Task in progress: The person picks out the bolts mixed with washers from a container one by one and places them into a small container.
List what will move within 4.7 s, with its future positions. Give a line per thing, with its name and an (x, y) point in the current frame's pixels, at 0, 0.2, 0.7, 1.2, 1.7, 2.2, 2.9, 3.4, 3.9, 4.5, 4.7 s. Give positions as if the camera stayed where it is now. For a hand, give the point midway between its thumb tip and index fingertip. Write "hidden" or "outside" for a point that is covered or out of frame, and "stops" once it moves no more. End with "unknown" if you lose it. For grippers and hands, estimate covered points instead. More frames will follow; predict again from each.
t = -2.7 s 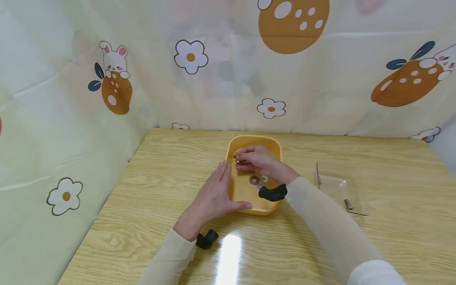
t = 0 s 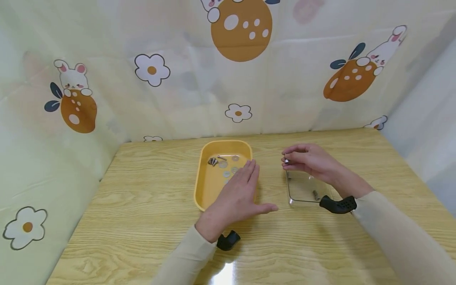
silver bolt: (286, 161) (292, 162) (306, 165) (313, 169) (310, 172) (306, 177) hidden hidden hidden (297, 181) (297, 181)
left hand: (272, 183) (278, 184) (293, 186) (304, 186) (300, 185) (300, 185) unknown
right hand: (290, 154) (295, 156) (308, 159) (315, 163) (312, 165) (307, 170) (307, 172) (307, 165) (301, 158) (292, 152) (288, 152)

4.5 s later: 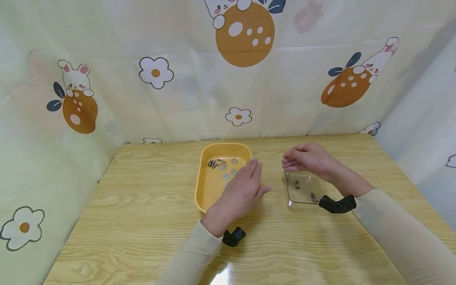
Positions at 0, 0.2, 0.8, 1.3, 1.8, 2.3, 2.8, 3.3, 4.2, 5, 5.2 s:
left hand: (271, 173) (263, 173) (240, 175) (225, 178) (220, 186) stops
right hand: (291, 155) (287, 155) (268, 155) (255, 155) (243, 155) (236, 155) (229, 157) (225, 158) (217, 165) (214, 169) (214, 169)

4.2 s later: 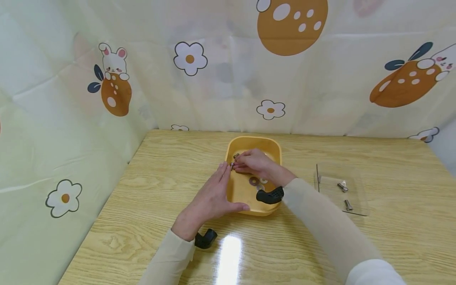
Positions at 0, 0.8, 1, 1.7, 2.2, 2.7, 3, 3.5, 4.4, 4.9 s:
silver bolt: (233, 165) hidden hidden (233, 171) (236, 169) (241, 166) (245, 164) (257, 161) (286, 161) (302, 163)
right hand: (242, 159) (239, 162) (239, 162) (243, 163) (244, 162) (250, 160) (254, 159) (265, 157) (295, 158) (309, 160)

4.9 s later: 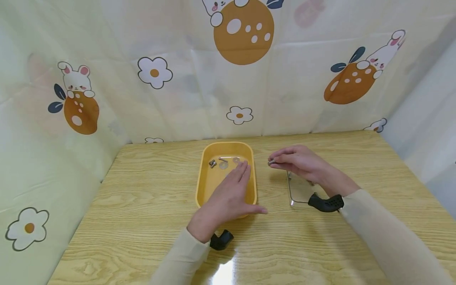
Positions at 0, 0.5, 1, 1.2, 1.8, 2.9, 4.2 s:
silver bolt: (271, 162) (289, 165) (297, 168) (296, 171) (295, 177) hidden (291, 175)
left hand: (264, 185) (277, 186) (294, 189) (301, 188) (302, 188) (299, 186) (275, 175)
right hand: (278, 158) (295, 160) (302, 163) (301, 165) (299, 170) (299, 166) (294, 159)

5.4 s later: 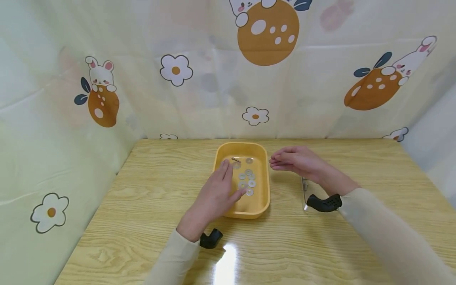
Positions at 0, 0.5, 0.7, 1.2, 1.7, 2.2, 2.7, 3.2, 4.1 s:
left hand: (245, 175) (238, 183) (237, 186) (235, 187) unknown
right hand: (280, 157) (262, 158) (259, 157) (251, 154) (248, 152) (239, 156) (235, 157) (230, 161) (229, 162)

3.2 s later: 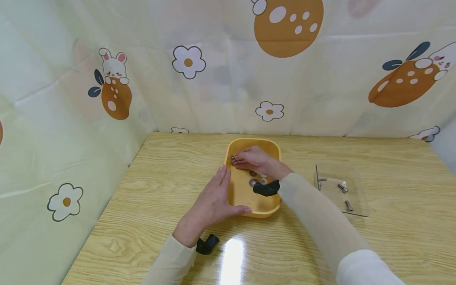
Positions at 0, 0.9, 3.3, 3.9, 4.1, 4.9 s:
silver bolt: hidden (233, 162) (272, 157) (302, 160) (313, 162) (347, 173)
right hand: (241, 157) (240, 158) (281, 153) (309, 155) (319, 158) (354, 168)

